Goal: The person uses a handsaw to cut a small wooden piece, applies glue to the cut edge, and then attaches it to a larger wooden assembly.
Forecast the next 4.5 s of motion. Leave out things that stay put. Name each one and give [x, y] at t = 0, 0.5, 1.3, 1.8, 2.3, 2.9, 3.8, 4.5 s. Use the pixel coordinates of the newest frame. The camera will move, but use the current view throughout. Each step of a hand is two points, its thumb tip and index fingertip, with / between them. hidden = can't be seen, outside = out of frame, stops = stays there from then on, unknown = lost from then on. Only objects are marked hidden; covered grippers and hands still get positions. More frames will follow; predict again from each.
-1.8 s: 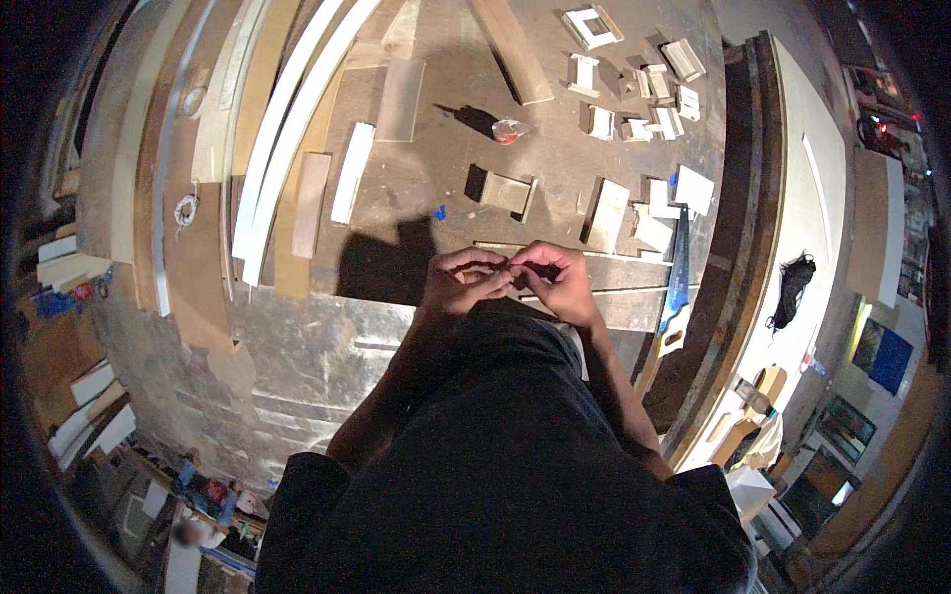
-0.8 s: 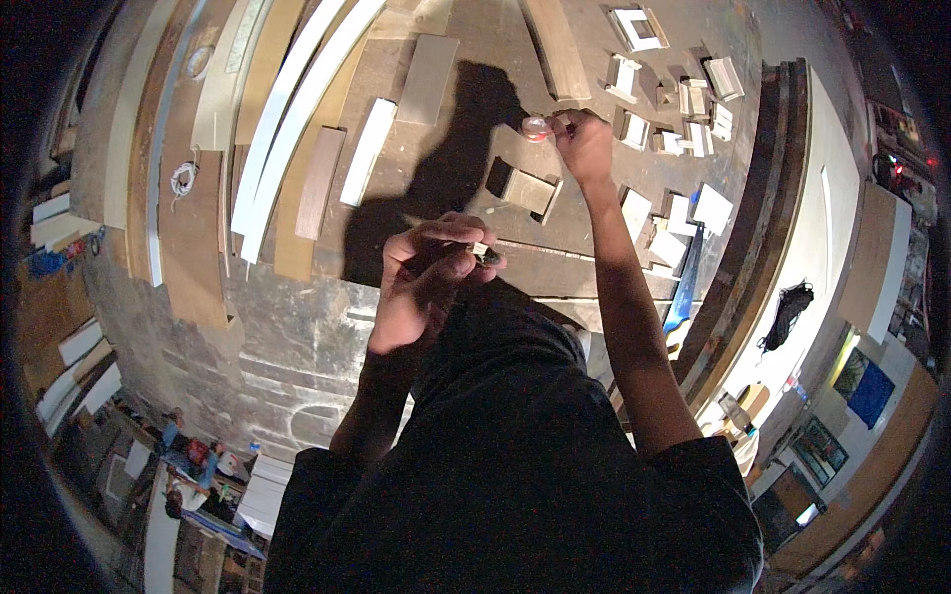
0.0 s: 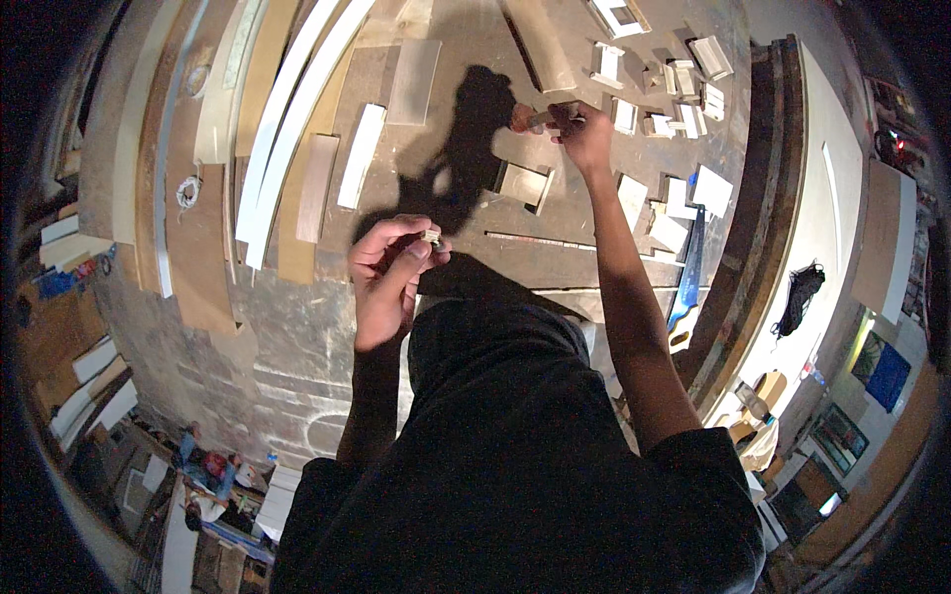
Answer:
small wooden piece: [432, 238] [466, 227] [553, 343] [557, 343] [566, 337] [587, 381] [583, 386] [577, 372]
wooden glue spreader stick: [547, 119] [603, 169] [628, 393] [634, 389] [636, 387] [647, 368] [640, 389] [644, 354]
left hand: [420, 245]/[419, 223] [458, 236]/[455, 209] [542, 352]/[539, 304] [537, 346]/[541, 312] [552, 354]/[529, 287] [571, 378]/[565, 315] [570, 388]/[563, 303] [560, 375]/[555, 278]
right hand: [556, 109]/[552, 110] [633, 172]/[629, 165] [624, 392]/[654, 391] [633, 390]/[651, 393] [640, 375]/[663, 371] [673, 338]/[669, 331] [667, 352]/[666, 344] [667, 322]/[669, 316]

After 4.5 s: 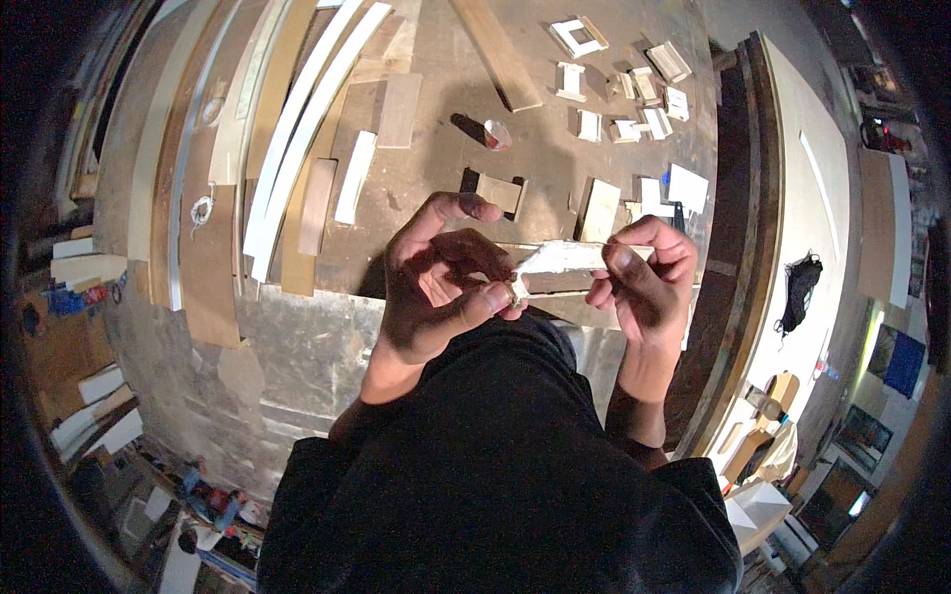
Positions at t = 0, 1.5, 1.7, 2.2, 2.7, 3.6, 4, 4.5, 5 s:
small wooden piece: [519, 290] [519, 286] [520, 290] [524, 298] [525, 301] [523, 297] [524, 291] [516, 300] [530, 322]
wooden glue spreader stick: [575, 257] [583, 300] [581, 299] [583, 306] [592, 305] [586, 294] [584, 304] [594, 323] [583, 313]
left hand: [501, 289]/[489, 206] [501, 294]/[493, 206] [502, 299]/[496, 209] [504, 305]/[504, 218] [503, 303]/[501, 218] [502, 300]/[499, 224] [506, 293]/[497, 220] [500, 302]/[479, 197] [514, 322]/[476, 187]
right hand: [611, 249]/[613, 246] [595, 315]/[624, 300] [595, 309]/[623, 298] [601, 307]/[620, 298] [598, 312]/[621, 296] [593, 307]/[613, 295] [591, 313]/[616, 302] [624, 304]/[636, 292] [613, 289]/[621, 278]

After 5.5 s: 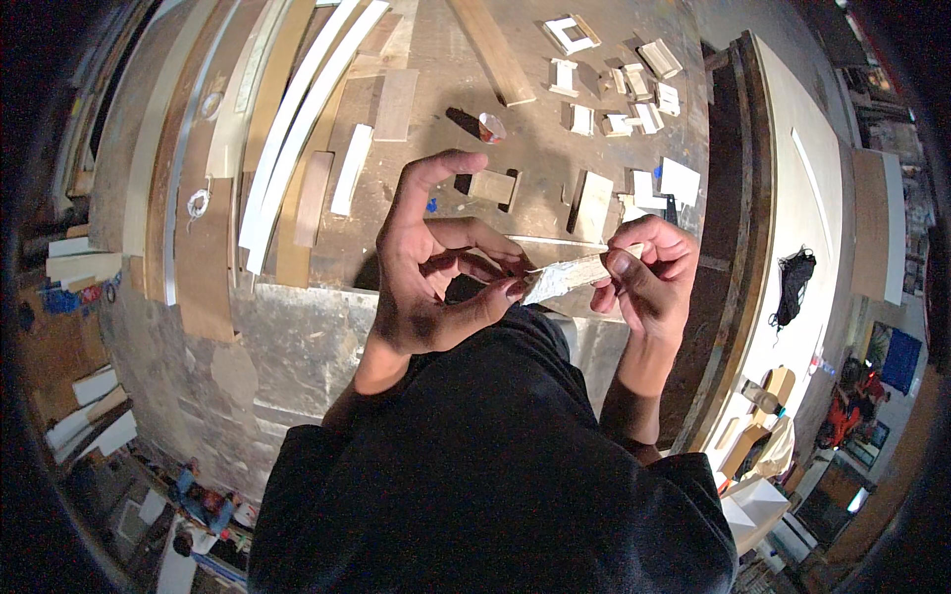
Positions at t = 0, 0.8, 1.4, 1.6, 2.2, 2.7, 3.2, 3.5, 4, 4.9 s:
small wooden piece: [529, 278] [528, 274] [527, 278] [520, 270] [460, 260] [428, 255] [437, 242] [475, 235] [498, 223] [480, 187]
wooden glue spreader stick: [576, 273] [580, 269] [578, 257] [581, 260] [528, 127] [503, 127] stops
left hand: [512, 284]/[471, 155] [513, 281]/[488, 164] [513, 277]/[487, 170] [507, 271]/[478, 170] [450, 259]/[398, 196] [418, 252]/[391, 195] [423, 244]/[443, 185] [459, 232]/[472, 175] [483, 228]/[475, 187] [450, 206]/[446, 198]
right hand: [608, 256]/[613, 244] [614, 257]/[620, 250] [610, 246]/[613, 243] [611, 247]/[615, 239] [541, 131]/[539, 123] [509, 128]/[507, 122] [497, 192]/[496, 164] [477, 252]/[472, 212] [504, 230]/[503, 207] [492, 197]/[491, 189]

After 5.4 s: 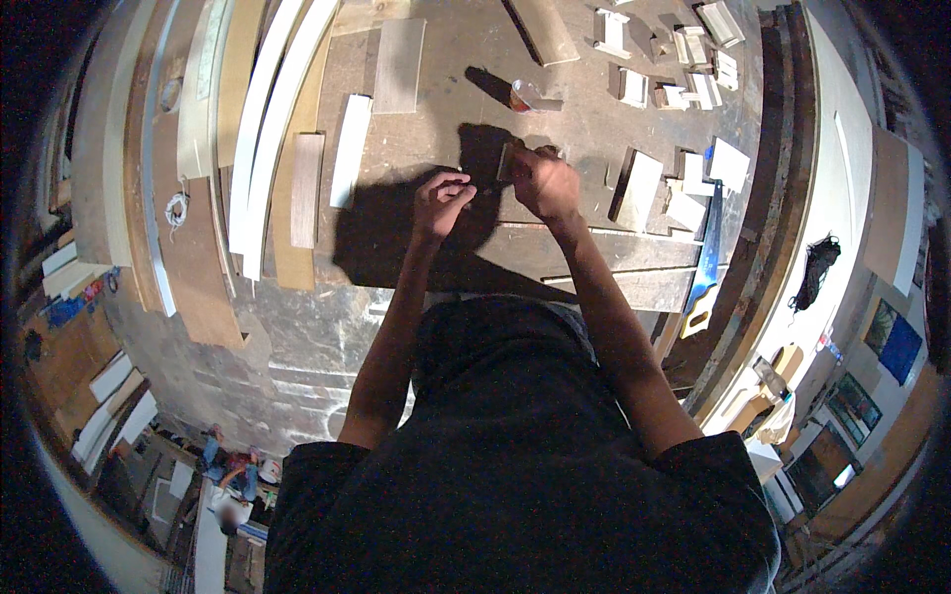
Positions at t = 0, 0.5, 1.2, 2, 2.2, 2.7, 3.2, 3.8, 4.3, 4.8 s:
left hand: [473, 187]/[467, 175] [472, 187]/[465, 176] [478, 186]/[475, 176] [489, 162]/[489, 154] [490, 159]/[489, 153] [494, 161]/[490, 155] [492, 162]/[489, 157] [486, 155]/[483, 149] [504, 163]/[499, 141] [500, 164]/[505, 151]
right hand: [522, 169]/[516, 153] [519, 173]/[516, 158] [530, 173]/[526, 162] [526, 176]/[521, 159] [518, 171]/[513, 154] [517, 168]/[512, 154] [514, 167]/[511, 150] [605, 218]/[601, 212] [594, 241]/[590, 232] [600, 244]/[598, 234]

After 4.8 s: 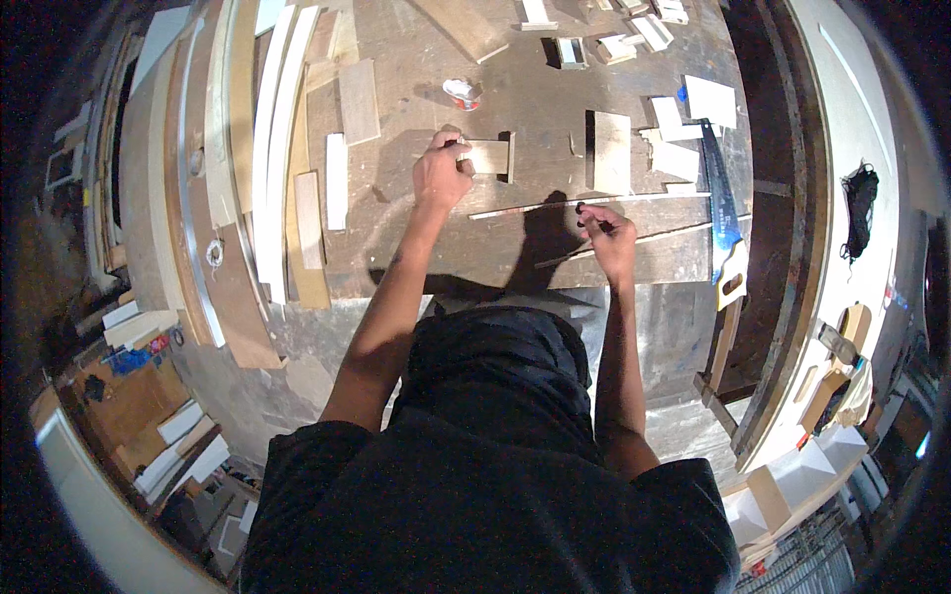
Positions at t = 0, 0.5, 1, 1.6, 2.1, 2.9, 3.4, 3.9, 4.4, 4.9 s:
miniature wooden bench assembly: [487, 156] [487, 156] [487, 156] [487, 156] [487, 156] [492, 154] [510, 150] [595, 40] outside outside
left hand: [465, 162]/[467, 150] [465, 162]/[468, 149] [464, 173]/[444, 145] [467, 196]/[440, 159] [465, 199]/[441, 171] [468, 202]/[439, 171] [470, 194]/[447, 170] [437, 144]/[430, 149] [439, 133]/[422, 139] [433, 158]/[431, 166]
right hand: [588, 217]/[583, 208] [593, 216]/[587, 206] [603, 217]/[599, 209] [640, 240]/[638, 231] [628, 239]/[633, 229] [493, 177]/[492, 132] [509, 172]/[511, 133] [595, 67]/[614, 31] outside outside

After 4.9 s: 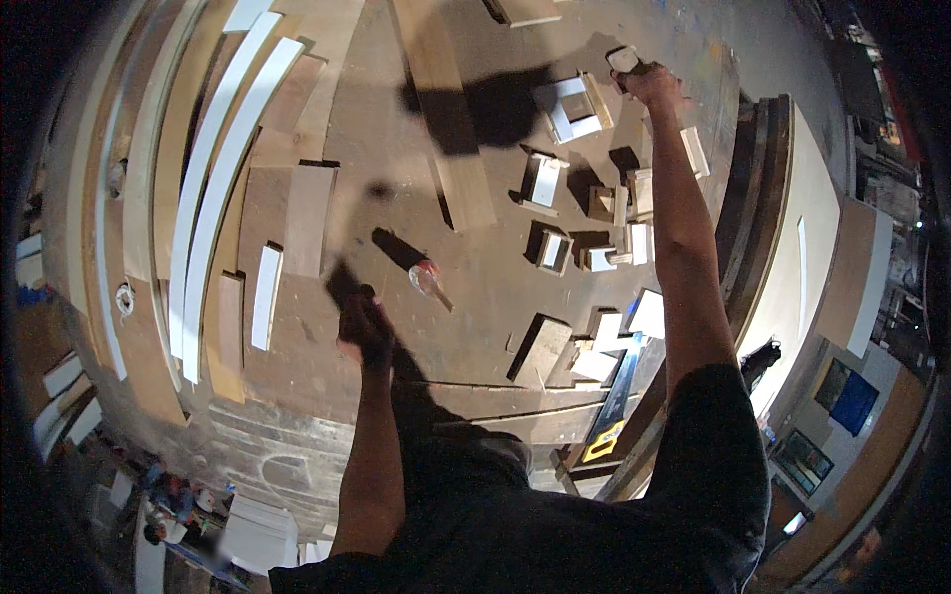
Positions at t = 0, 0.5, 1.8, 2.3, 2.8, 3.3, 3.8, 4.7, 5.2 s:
pale rectangular plywood panel: [649, 313] [649, 313] [570, 454] [446, 430] [378, 407] [417, 396] [415, 429] [378, 497] [400, 493]
wooden sanding block: [541, 352] [541, 352] [541, 352] [541, 352] [548, 346] [544, 419] [489, 505] [457, 571] [459, 526]
left hand: [370, 296]/[365, 299] [367, 294]/[366, 303] [546, 489]/[552, 462] [428, 471]/[428, 452] [357, 412]/[359, 398] [385, 409]/[387, 380] [424, 487]/[425, 464] [374, 538]/[370, 509] [402, 539]/[402, 522]
right hand: [617, 75]/[640, 75] [684, 118]/[706, 118] [589, 514]/[596, 519] [485, 475]/[509, 462] [518, 350]/[567, 343] [522, 427]/[569, 393] [469, 504]/[512, 472] [447, 559]/[478, 548] [436, 526]/[479, 497]

